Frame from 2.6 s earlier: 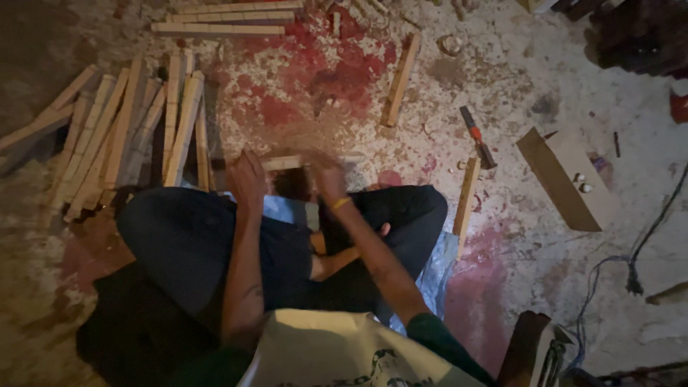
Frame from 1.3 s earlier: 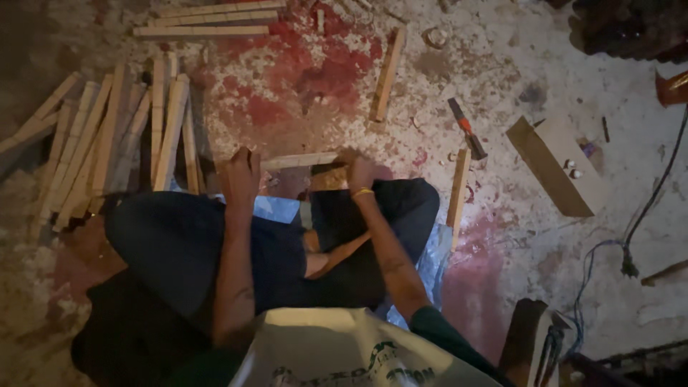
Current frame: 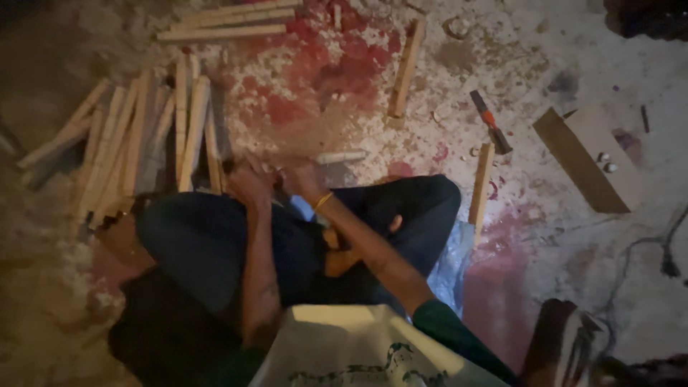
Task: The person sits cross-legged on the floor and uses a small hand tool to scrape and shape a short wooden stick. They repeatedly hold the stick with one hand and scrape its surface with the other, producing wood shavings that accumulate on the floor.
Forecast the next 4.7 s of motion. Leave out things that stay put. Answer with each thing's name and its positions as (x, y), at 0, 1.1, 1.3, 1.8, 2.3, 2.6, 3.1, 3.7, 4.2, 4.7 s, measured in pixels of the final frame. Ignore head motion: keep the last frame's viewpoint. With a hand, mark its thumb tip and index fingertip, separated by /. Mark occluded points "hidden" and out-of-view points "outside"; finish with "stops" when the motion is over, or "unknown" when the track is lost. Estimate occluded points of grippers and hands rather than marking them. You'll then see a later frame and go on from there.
short wooden stick: (301, 161) (317, 166) (318, 164) (313, 163) (308, 160) (316, 156) (309, 159) (309, 157) (311, 157) (323, 150)
small dark scraping tool: (282, 168) (328, 164) (353, 160) (310, 165) (327, 156) (371, 146) (313, 155) (363, 143) (363, 136) (343, 148)
left hand: (245, 149)/(250, 164) (270, 152)/(267, 159) (268, 154)/(265, 163) (266, 152)/(265, 156) (257, 155)/(260, 164) (255, 150)/(258, 160) (255, 152)/(256, 163) (252, 150)/(254, 162) (263, 151)/(262, 157) (280, 153)/(273, 149)
right hand: (285, 176)/(277, 161) (318, 172)/(312, 162) (349, 169)/(341, 154) (302, 173)/(297, 160) (323, 169)/(322, 151) (356, 146)/(345, 141) (310, 162)/(299, 148) (379, 122)/(368, 118) (372, 124)/(362, 118) (347, 150)/(348, 129)

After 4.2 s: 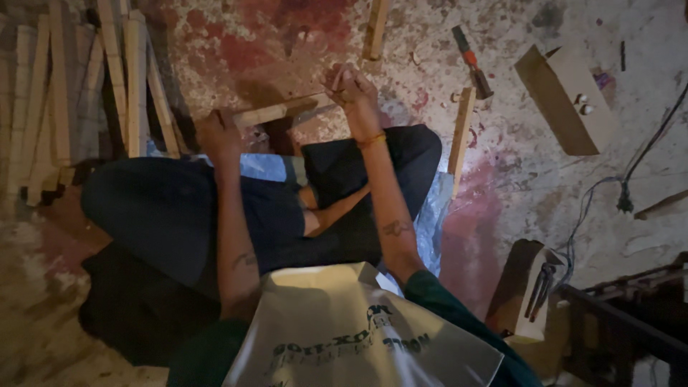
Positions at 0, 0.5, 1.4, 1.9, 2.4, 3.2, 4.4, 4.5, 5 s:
short wooden stick: (279, 110) (293, 101) (294, 99) (299, 97) (294, 93) (288, 94) (293, 89) (292, 91) (297, 92)
small dark scraping tool: (338, 84) (315, 98) (280, 101) (262, 106) (275, 97) (335, 82) (341, 74) (341, 74) (244, 114)
left hand: (224, 105)/(223, 112) (244, 106)/(235, 102) (248, 112)/(238, 98) (252, 115)/(244, 99) (244, 111)/(238, 101) (237, 117)/(229, 106) (244, 116)/(236, 100) (248, 114)/(242, 105) (239, 125)/(235, 106)
right hand: (346, 69)/(335, 62) (320, 101)/(319, 75) (286, 111)/(280, 89) (271, 120)/(265, 95) (281, 115)/(273, 94) (336, 80)/(328, 66) (343, 71)/(338, 61) (346, 72)/(343, 71) (254, 125)/(242, 102)

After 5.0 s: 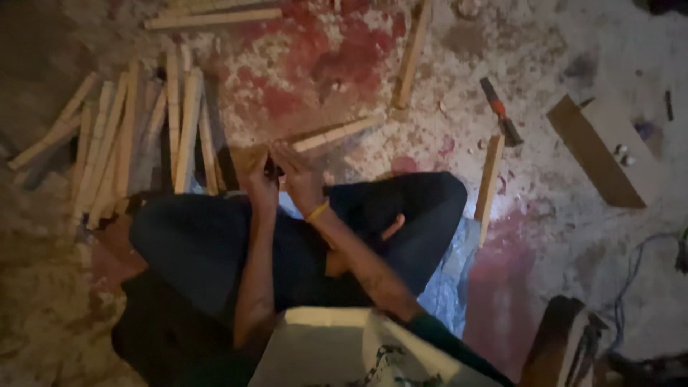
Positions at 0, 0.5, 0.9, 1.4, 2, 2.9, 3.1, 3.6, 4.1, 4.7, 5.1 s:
small dark scraping tool: (277, 157) (367, 123) (293, 153) (333, 131) (378, 119) (289, 151) (292, 152) (355, 123) (308, 145) (321, 141) (327, 139)
left hand: (273, 165)/(270, 148) (280, 162)/(274, 146) (280, 163)/(276, 151) (281, 157)/(274, 147) (284, 159)/(277, 150) (284, 164)/(273, 148) (276, 159)/(269, 150) (281, 162)/(275, 160) (279, 161)/(273, 156) (276, 166)/(278, 162) (277, 165)/(276, 161)
right hand: (286, 166)/(276, 146) (366, 123)/(366, 123) (297, 162)/(289, 148) (323, 140)/(320, 128) (381, 120)/(376, 109) (289, 166)/(281, 146) (286, 169)/(281, 155) (354, 126)/(349, 111) (301, 167)/(300, 154) (307, 155)/(310, 154) (321, 165)/(311, 153)

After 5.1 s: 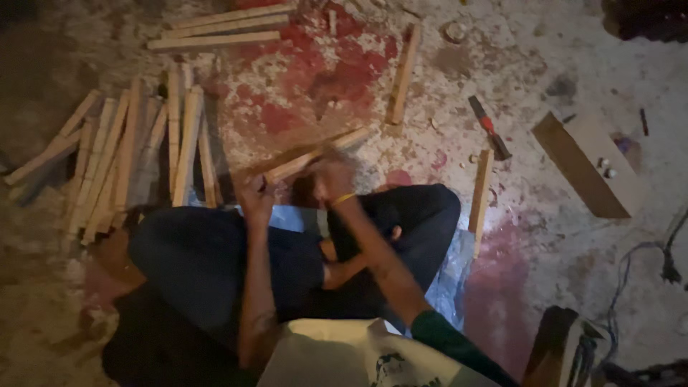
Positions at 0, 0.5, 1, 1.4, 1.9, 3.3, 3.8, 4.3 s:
small dark scraping tool: (324, 154) (303, 163) (357, 137) (329, 155) (354, 147) (303, 167) (351, 155) (273, 179)
left hand: (275, 179)/(274, 176) (273, 177)/(268, 176) (281, 178)/(274, 166) (276, 174)/(272, 165) (277, 177)/(272, 159) (274, 178)/(268, 158) (267, 170)/(259, 153) (273, 180)/(267, 155)
right hand: (318, 179)/(308, 167) (292, 183)/(299, 183) (362, 134)/(361, 136) (329, 161)/(332, 168) (351, 154)/(347, 149) (300, 180)/(295, 164) (353, 159)/(353, 156) (281, 188)/(269, 173)

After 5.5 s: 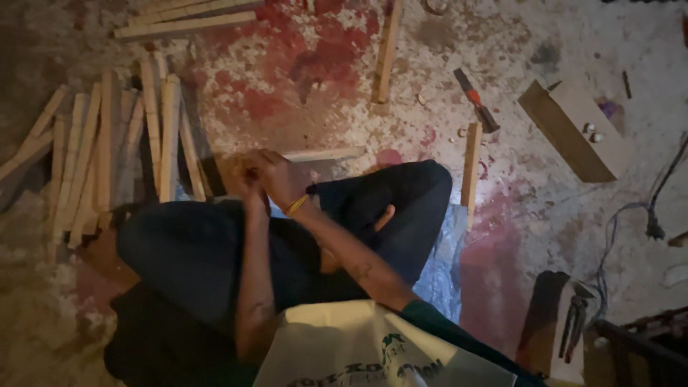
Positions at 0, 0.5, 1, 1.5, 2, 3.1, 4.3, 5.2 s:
small dark scraping tool: (256, 162) (344, 151) (267, 158) (340, 155) (303, 154) (242, 162) (300, 147) (285, 155)
left hand: (262, 161)/(249, 148) (266, 158)/(257, 150) (262, 159)/(253, 145) (251, 156)/(234, 142) (260, 159)/(245, 145) (229, 160)/(231, 147) (266, 161)/(253, 153) (260, 161)/(246, 152)
right hand: (259, 168)/(250, 155) (350, 153)/(336, 145) (267, 172)/(261, 155) (352, 160)/(339, 149) (304, 159)/(296, 150) (256, 175)/(240, 158) (306, 161)/(295, 147) (285, 170)/(280, 155)

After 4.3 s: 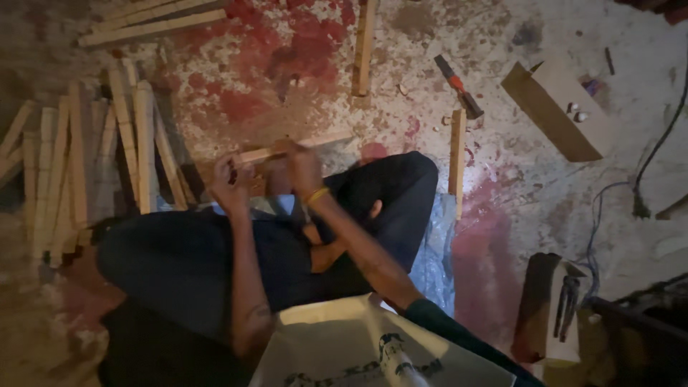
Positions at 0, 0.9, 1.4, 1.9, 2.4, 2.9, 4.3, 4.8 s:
short wooden stick: (292, 147) (290, 147) (280, 143) (279, 141) (285, 142) (292, 141) (288, 142) (293, 145)
small dark scraping tool: (282, 147) (267, 157) (295, 139) (253, 156) (323, 125) (253, 160) (322, 131) (295, 143)
left hand: (249, 164)/(234, 156) (242, 164)/(228, 156) (238, 168)/(224, 161) (232, 167)/(219, 162) (248, 168)/(230, 162) stops
right hand: (289, 161)/(276, 148) (268, 172)/(262, 157) (293, 152)/(293, 142) (259, 172)/(249, 146) (320, 129)/(321, 113) (256, 169)/(249, 157) (320, 133)/(321, 136) (291, 152)/(284, 144)

